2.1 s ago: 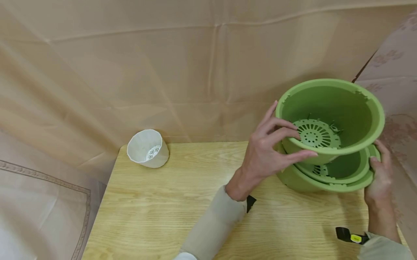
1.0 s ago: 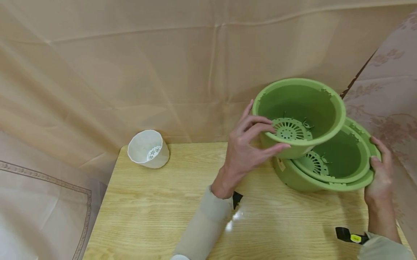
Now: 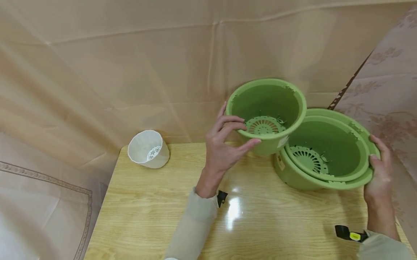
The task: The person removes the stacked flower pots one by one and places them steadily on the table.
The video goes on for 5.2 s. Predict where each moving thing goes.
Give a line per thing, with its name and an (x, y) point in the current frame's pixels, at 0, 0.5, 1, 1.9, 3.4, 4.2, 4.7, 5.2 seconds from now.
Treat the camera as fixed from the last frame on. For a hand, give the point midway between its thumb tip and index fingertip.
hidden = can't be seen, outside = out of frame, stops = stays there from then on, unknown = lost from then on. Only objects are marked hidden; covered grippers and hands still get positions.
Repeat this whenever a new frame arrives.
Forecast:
small green flower pot: (267, 116) (253, 116) (246, 119) (231, 127) (205, 135) (198, 139) (195, 140) (192, 142)
left hand: (253, 136) (242, 135) (235, 138) (224, 146) (203, 155) (198, 157) (194, 159) (190, 162)

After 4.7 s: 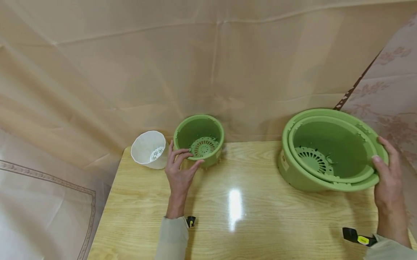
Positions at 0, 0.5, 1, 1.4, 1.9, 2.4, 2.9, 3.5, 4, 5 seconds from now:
small green flower pot: (199, 141) (196, 143) (192, 146) (190, 147) (189, 147) (189, 151) stops
left hand: (198, 160) (194, 163) (192, 165) (190, 165) (189, 165) (189, 164) (187, 161) (194, 162) (203, 162) (233, 162)

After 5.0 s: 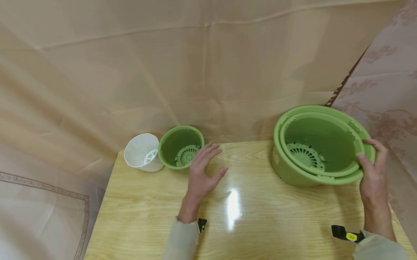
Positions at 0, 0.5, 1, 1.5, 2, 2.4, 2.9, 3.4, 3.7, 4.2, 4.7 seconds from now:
left hand: (225, 159) (241, 157) (261, 156) (277, 157) (289, 156) (301, 162) (306, 167) (306, 168) (306, 167) (305, 169) (303, 170)

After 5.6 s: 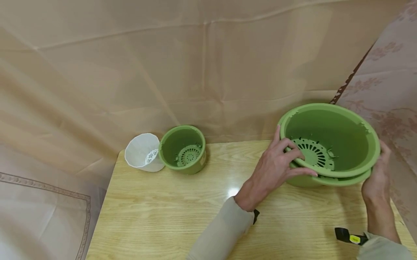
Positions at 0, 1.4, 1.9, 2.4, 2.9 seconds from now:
medium green flower pot: (328, 142) (334, 132) (338, 127) (339, 120) hidden
left hand: (308, 169) (311, 161) (311, 158) (309, 157) unknown

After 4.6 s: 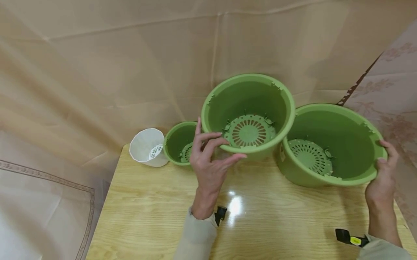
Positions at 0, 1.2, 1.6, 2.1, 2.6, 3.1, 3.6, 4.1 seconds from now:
medium green flower pot: (248, 117) (242, 131) (242, 135) (243, 138) (244, 141) (244, 143) stops
left hand: (237, 151) (235, 157) (236, 161) (238, 163) (240, 166) (240, 169) (241, 170) unknown

